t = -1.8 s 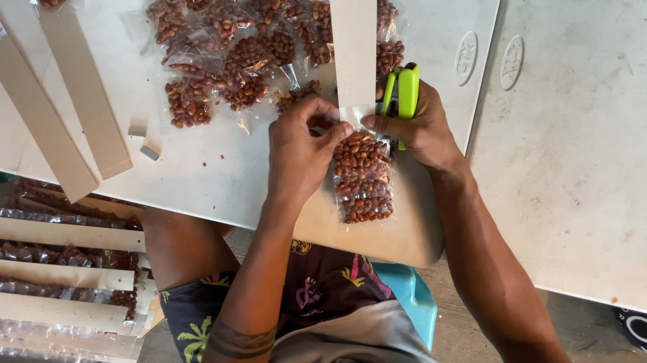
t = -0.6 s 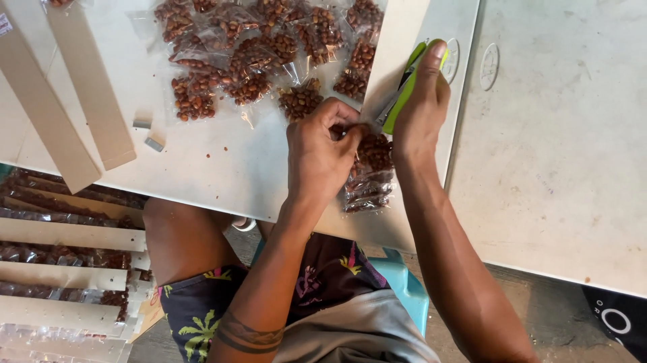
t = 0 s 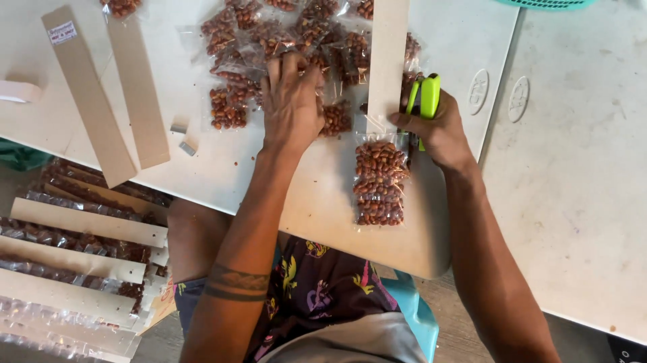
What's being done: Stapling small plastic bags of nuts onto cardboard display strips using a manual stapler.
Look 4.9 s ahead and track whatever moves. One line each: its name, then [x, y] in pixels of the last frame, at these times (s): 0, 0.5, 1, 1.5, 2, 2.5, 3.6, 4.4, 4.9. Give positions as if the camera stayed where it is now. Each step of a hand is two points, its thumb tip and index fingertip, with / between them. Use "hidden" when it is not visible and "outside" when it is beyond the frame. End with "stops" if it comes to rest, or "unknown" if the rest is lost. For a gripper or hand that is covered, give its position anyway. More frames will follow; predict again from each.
green stapler: [424, 103] [426, 106] [432, 100] [460, 81] [428, 82] [430, 91] [449, 74] [432, 82] [436, 86]
cardboard display strip: [385, 91] [384, 87] [392, 84] [401, 91] [403, 87] [392, 85] [394, 86] [405, 83] [402, 87]
small bag of nuts: [333, 117] [369, 154] [384, 142] [392, 143] [395, 149] [387, 140] hidden hidden hidden
small bag of nuts: [286, 72] [286, 72] [286, 72] [286, 72] [286, 72] [267, 77] [389, 131] [398, 143] [394, 145]
small bag of nuts: [228, 108] [228, 108] [228, 108] [228, 108] [228, 108] [228, 108] [228, 108] [228, 112] [277, 94]
left hand: [315, 112]/[314, 86] [360, 122]/[360, 104] [378, 112]/[372, 101] [383, 114]/[379, 107] [387, 120]/[385, 114] [253, 72]/[251, 70] [387, 104]/[378, 92] [240, 97]/[206, 59] [276, 91]/[268, 84]
right hand: [390, 119]/[405, 114] [400, 105]/[409, 108] [393, 106]/[410, 100] [487, 51]/[448, 65] [442, 35]/[406, 45] [396, 103]/[415, 93] [471, 41]/[443, 57] [395, 87]/[417, 96] [408, 85]/[419, 81]

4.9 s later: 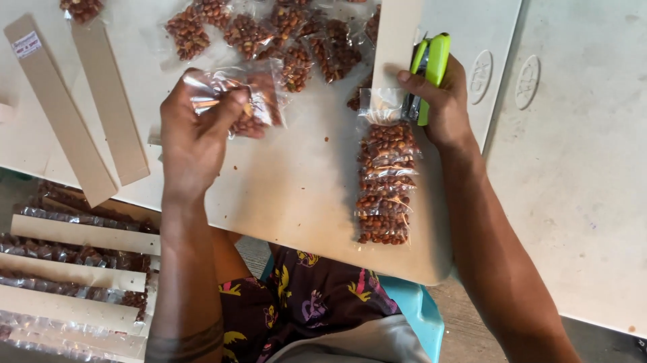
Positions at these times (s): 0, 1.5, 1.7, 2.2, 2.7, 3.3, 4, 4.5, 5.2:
green stapler: [430, 75] hidden [418, 48] [431, 63] [436, 66] [432, 66] [440, 54] [426, 64] [451, 61]
cardboard display strip: [392, 79] [398, 85] [399, 84] [391, 85] [394, 80] [390, 95] [397, 90] [395, 94] [410, 113]
small bag of nuts: [246, 103] [396, 125] [395, 125] [392, 123] hidden hidden hidden hidden hidden
small bag of nuts: hidden [281, 72] [281, 72] [268, 84] [395, 98] [393, 107] [400, 112] [396, 119] [412, 128]
small bag of nuts: hidden hidden hidden hidden [247, 52] [247, 52] [247, 52] [247, 52] [326, 94]
left hand: [248, 97]/[237, 90] [383, 91]/[381, 85] [378, 99]/[388, 96] [279, 105]/[264, 66] [365, 100]/[387, 81] [378, 79]/[374, 68] [382, 86]/[379, 75] [372, 88]/[369, 68] [319, 81]/[320, 72]

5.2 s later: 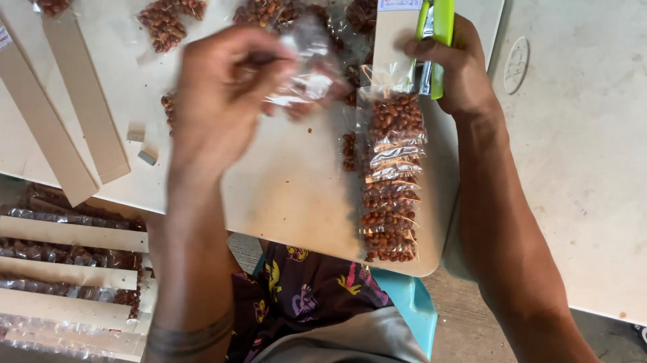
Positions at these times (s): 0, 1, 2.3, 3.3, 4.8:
green stapler: [435, 45] [440, 49] [421, 35] [433, 49] [456, 20]
cardboard display strip: [394, 101] [393, 101] [396, 109] [390, 116] [396, 111]
small bag of nuts: [301, 83] [393, 103] [398, 108] [391, 105] hidden
small bag of nuts: [205, 85] [205, 85] [205, 85] [262, 102] [397, 83]
small bag of nuts: [237, 95] [237, 95] [237, 95] [284, 144] [265, 137]
left hand: [295, 69]/[294, 59] [380, 66]/[372, 54] [379, 82]/[386, 73] [289, 113]/[262, 88] [386, 52]/[377, 39]
right hand: [410, 49]/[406, 33] [442, 16]/[425, 24] outside/[451, 15] [399, 56]/[411, 40] outside/[451, 5]

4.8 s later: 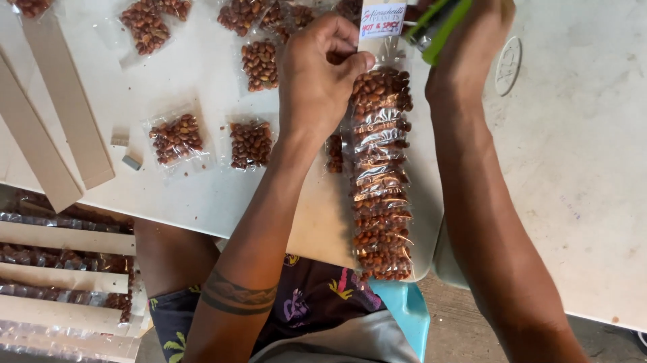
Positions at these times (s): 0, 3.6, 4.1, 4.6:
green stapler: [440, 27] hidden hidden [480, 220]
cardboard display strip: [381, 119] [54, 313] [48, 309] [33, 315]
left hand: [371, 59]/[360, 46] outside outside [164, 155]/[137, 126]

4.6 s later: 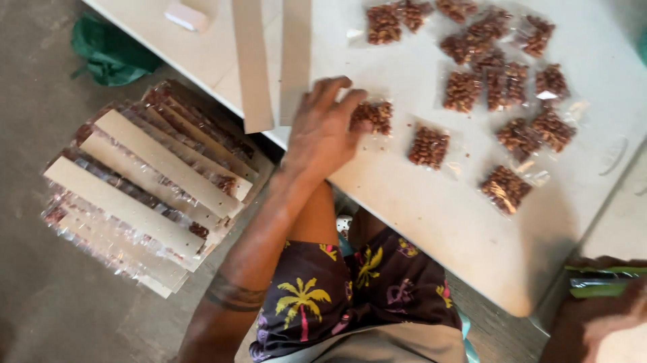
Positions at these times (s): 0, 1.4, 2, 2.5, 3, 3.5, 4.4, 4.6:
green stapler: [605, 282] [488, 259] [560, 262] [523, 236] [519, 233] [576, 246] [555, 222] [555, 219]
cardboard display strip: [296, 45] [444, 118] [600, 169] [529, 132] [535, 141] [547, 150] [566, 151] [555, 153]
small bag of nuts: [373, 117] [477, 155] [448, 237] [476, 253] [472, 251] [483, 245] [492, 252] [491, 250]
small bag of nuts: [429, 146] [429, 146] [429, 146] [429, 146] [429, 146] [429, 146] [423, 170] [411, 180]
left hand: [367, 124]/[363, 93] [421, 192]/[426, 174] [427, 249]/[437, 245] [472, 228]/[468, 216] [476, 229]/[471, 220] [480, 228]/[476, 224] [434, 191]/[452, 183] [452, 205]/[461, 152]
right hand: [639, 277]/[627, 265] [477, 244]/[465, 229] [530, 239]/[542, 244] [487, 227]/[501, 227] [484, 227]/[497, 226] [636, 248]/[596, 228] [521, 211]/[542, 208] [523, 207]/[545, 202]

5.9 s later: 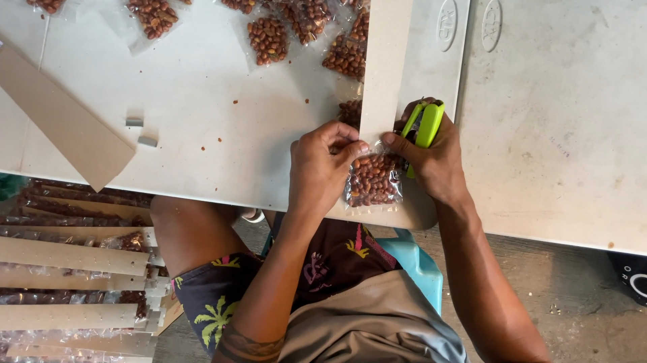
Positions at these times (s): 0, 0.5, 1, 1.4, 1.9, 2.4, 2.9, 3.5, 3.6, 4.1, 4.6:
green stapler: [423, 131] [445, 110] [427, 112] [448, 139] [427, 124] [424, 126] [442, 96] [449, 91] [442, 93] [381, 75] [394, 67]
cardboard display strip: [386, 55] [393, 51] [398, 57] [436, 52] [403, 45] [389, 49] [416, 46] [421, 28] [420, 26] [322, 26] [340, 33]
small bag of nuts: [374, 177] [378, 174] [392, 183] [403, 192] hidden hidden hidden hidden hidden hidden hidden
small bag of nuts: [350, 113] [350, 113] [350, 113] [352, 147] [394, 154] [385, 161] [396, 161] [396, 145] [394, 145] [354, 134] hidden
small bag of nuts: [346, 57] [346, 57] [346, 57] [346, 57] [346, 57] [346, 57] [346, 57] [358, 61] [347, 69] [327, 111] [356, 115]
left hand: [367, 144]/[358, 141] [369, 146]/[363, 146] [385, 156]/[377, 152] [345, 166]/[351, 137] [408, 180]/[399, 163] [375, 132]/[367, 116] [379, 133]/[379, 120] [370, 78]/[365, 32] [351, 86]/[356, 57] [309, 81]/[287, 84] [339, 85]/[313, 77]
right hand: [382, 136]/[402, 122] [488, 75]/[445, 84] [448, 73]/[402, 91] [415, 153]/[425, 137] [393, 130]/[404, 129] [386, 127]/[400, 122] [474, 55]/[431, 77] [408, 92]/[427, 81] [403, 97]/[420, 82] [367, 56]/[367, 61] [355, 73]/[372, 62]

